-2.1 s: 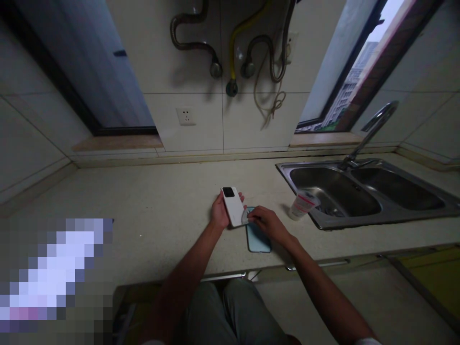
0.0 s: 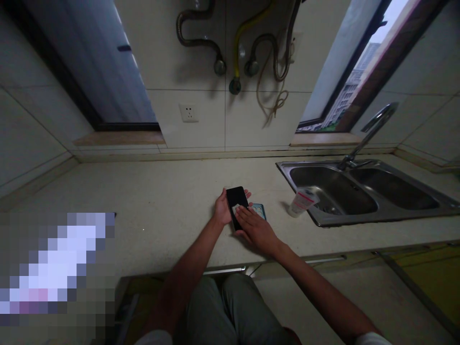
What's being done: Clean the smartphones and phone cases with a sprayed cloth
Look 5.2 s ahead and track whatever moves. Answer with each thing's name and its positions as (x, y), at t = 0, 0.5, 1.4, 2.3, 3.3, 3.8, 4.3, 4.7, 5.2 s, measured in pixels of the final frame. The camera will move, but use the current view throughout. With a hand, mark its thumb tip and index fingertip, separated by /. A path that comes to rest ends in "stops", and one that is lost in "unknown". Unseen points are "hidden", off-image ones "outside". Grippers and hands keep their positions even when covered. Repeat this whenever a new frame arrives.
white smartphone with black screen: (239, 206) (240, 206) (242, 211) (241, 211) (263, 216) (277, 229) (266, 229) (255, 224) (251, 217)
light blue phone case: (259, 220) (259, 220) (259, 220) (259, 220) (259, 220) (259, 220) (244, 216) (249, 214) (248, 212)
small grey cleaning cloth: (236, 210) (231, 219) (241, 201) (275, 208) (281, 210) stops
left hand: (225, 189)/(241, 187) (227, 190)/(242, 189) (230, 192)/(246, 192) (229, 190)/(244, 190) (244, 196)/(249, 196) (256, 215)/(251, 198) (234, 197)/(239, 194) (231, 190)/(247, 195) (234, 191)/(241, 191)
right hand: (237, 233)/(232, 216) (233, 240)/(226, 223) (250, 215)/(236, 205) (279, 208)/(273, 201) (270, 223)/(268, 221) (286, 233)/(281, 230) (276, 231)/(269, 227) (264, 225)/(259, 222) (256, 219)/(257, 214)

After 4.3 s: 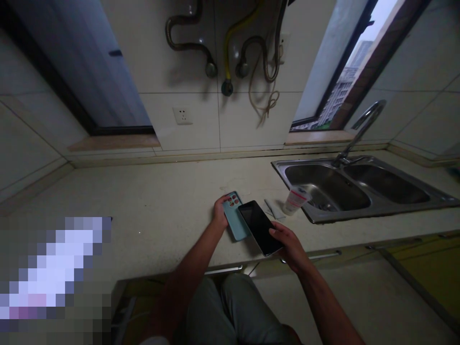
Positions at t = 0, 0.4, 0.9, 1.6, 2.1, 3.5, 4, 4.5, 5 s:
white smartphone with black screen: (259, 227) (249, 223) (246, 216) (247, 220) (248, 220) (238, 206) (238, 205) (236, 205) (229, 203)
light blue phone case: (236, 216) (240, 213) (239, 212) (238, 216) (239, 218) (236, 208) (238, 207) (238, 206) (231, 203)
left hand: (229, 197)/(234, 194) (226, 191)/(242, 195) (229, 191)/(235, 191) (239, 200)/(238, 194) (243, 203)/(244, 198) (236, 196)/(232, 195) (236, 194)/(234, 193) (241, 197)/(236, 196) (235, 195)/(229, 191)
right hand: (269, 229)/(263, 226) (257, 224)/(253, 221) (250, 218)/(252, 213) (252, 220)/(253, 217) (253, 221)/(254, 221) (242, 220)/(244, 215) (242, 218)/(245, 214) (237, 227)/(236, 216) (260, 220)/(258, 217)

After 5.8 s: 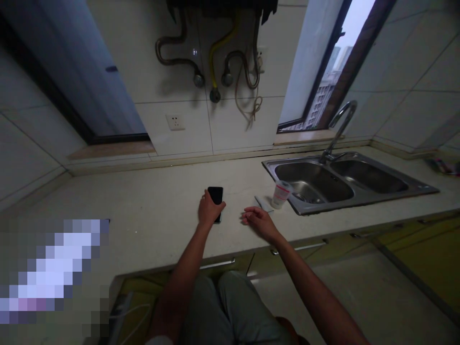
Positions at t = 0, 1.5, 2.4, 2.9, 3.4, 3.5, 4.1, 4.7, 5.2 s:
white smartphone with black screen: (215, 203) (213, 217) (222, 206) (219, 208) (222, 206) (222, 207) (225, 208) (218, 205) (220, 207)
light blue phone case: (216, 205) (213, 219) (223, 207) (221, 207) (224, 206) (224, 207) (226, 209) (219, 206) (220, 208)
left hand: (223, 202)/(206, 189) (214, 216)/(200, 209) (230, 197)/(222, 197) (225, 198)/(223, 203) (225, 194)/(222, 198) (222, 192)/(221, 196) (219, 193)/(217, 194) (208, 193)/(210, 197) (210, 193)/(211, 195)
right hand: (247, 213)/(246, 211) (243, 238)/(233, 225) (240, 201)/(236, 205) (239, 203)/(235, 206) (234, 203)/(229, 203) (231, 196)/(228, 197) (228, 189)/(227, 196) (228, 221)/(227, 221) (231, 222)/(226, 218)

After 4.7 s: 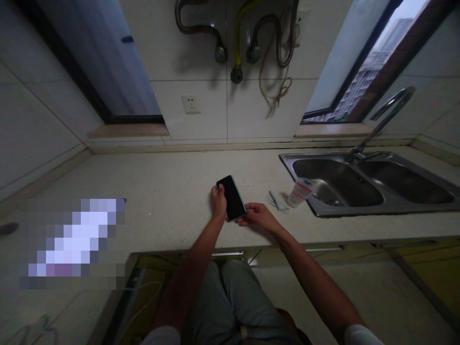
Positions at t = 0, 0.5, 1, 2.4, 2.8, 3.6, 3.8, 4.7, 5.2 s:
white smartphone with black screen: (231, 197) (232, 199) (232, 199) (235, 192) (230, 195) (214, 206) (213, 209) (217, 211) (217, 211)
light blue phone case: (231, 198) (233, 200) (233, 200) (236, 190) (230, 192) (258, 201) (257, 206) stops
left hand: (221, 184)/(223, 187) (223, 184)/(224, 186) (223, 183)/(224, 188) (243, 198)/(236, 187) (236, 204)/(240, 196) (219, 195)/(215, 199) (217, 198)/(213, 201) (223, 208)/(208, 196) (223, 209)/(209, 201)
right hand: (241, 215)/(240, 214) (243, 216)/(237, 211) (240, 214)/(236, 212) (245, 208)/(239, 199) (242, 209)/(238, 200) (271, 206)/(272, 201) (267, 210)/(269, 205) (278, 221)/(276, 217) (299, 195)/(305, 187)

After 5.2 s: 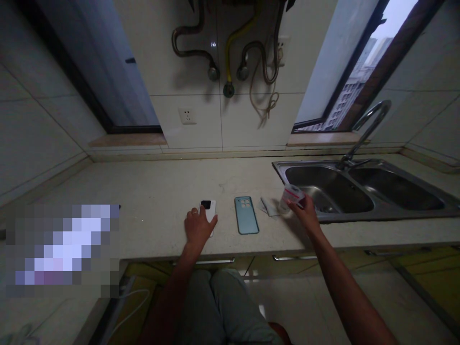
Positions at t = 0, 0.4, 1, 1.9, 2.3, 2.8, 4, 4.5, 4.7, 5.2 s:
small grey cleaning cloth: (270, 207) (270, 207) (270, 207) (270, 207) (270, 207) (270, 207) (257, 200) (257, 198) (255, 205) (256, 197)
clear spray bottle with pink label: (291, 198) (297, 196) (276, 204) (280, 211) (288, 207) (310, 203) (307, 210) (328, 197) (333, 194) (309, 188)
left hand: (214, 215)/(201, 207) (234, 208)/(227, 199) (256, 198)/(261, 206) (244, 206)/(251, 213) (232, 208)/(232, 204) (229, 206)/(228, 200) (256, 186)/(255, 193) (258, 185)/(253, 194) (256, 189)/(252, 196) (250, 184)/(263, 191)
right hand: (288, 201)/(294, 193) (295, 194)/(294, 191) (283, 204)/(275, 199) (295, 208)/(290, 201) (309, 203)/(305, 201) (323, 203)/(323, 201) (318, 208)/(320, 207) (326, 194)/(335, 190) (324, 190)/(335, 185) (298, 188)/(305, 181)

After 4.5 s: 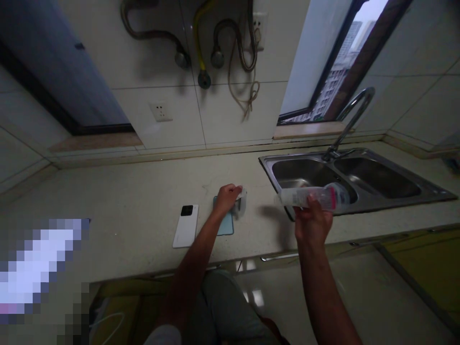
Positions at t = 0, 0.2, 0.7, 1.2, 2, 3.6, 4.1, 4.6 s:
small grey cleaning cloth: (241, 201) (239, 208) (240, 199) (241, 203) hidden (233, 202) (242, 219) (247, 211)
clear spray bottle with pink label: (310, 198) (314, 197) (290, 191) (261, 189) (270, 192) stops
left hand: (241, 187)/(236, 197) (240, 190)/(235, 198) (233, 185)/(247, 192) (236, 192)/(245, 192) unknown
right hand: (308, 196)/(318, 190) (305, 194)/(318, 187) (279, 192)/(287, 182) (251, 194)/(255, 184) (274, 191)/(274, 186) (280, 204)/(287, 200) (243, 217)/(245, 220) (255, 204)/(249, 203)

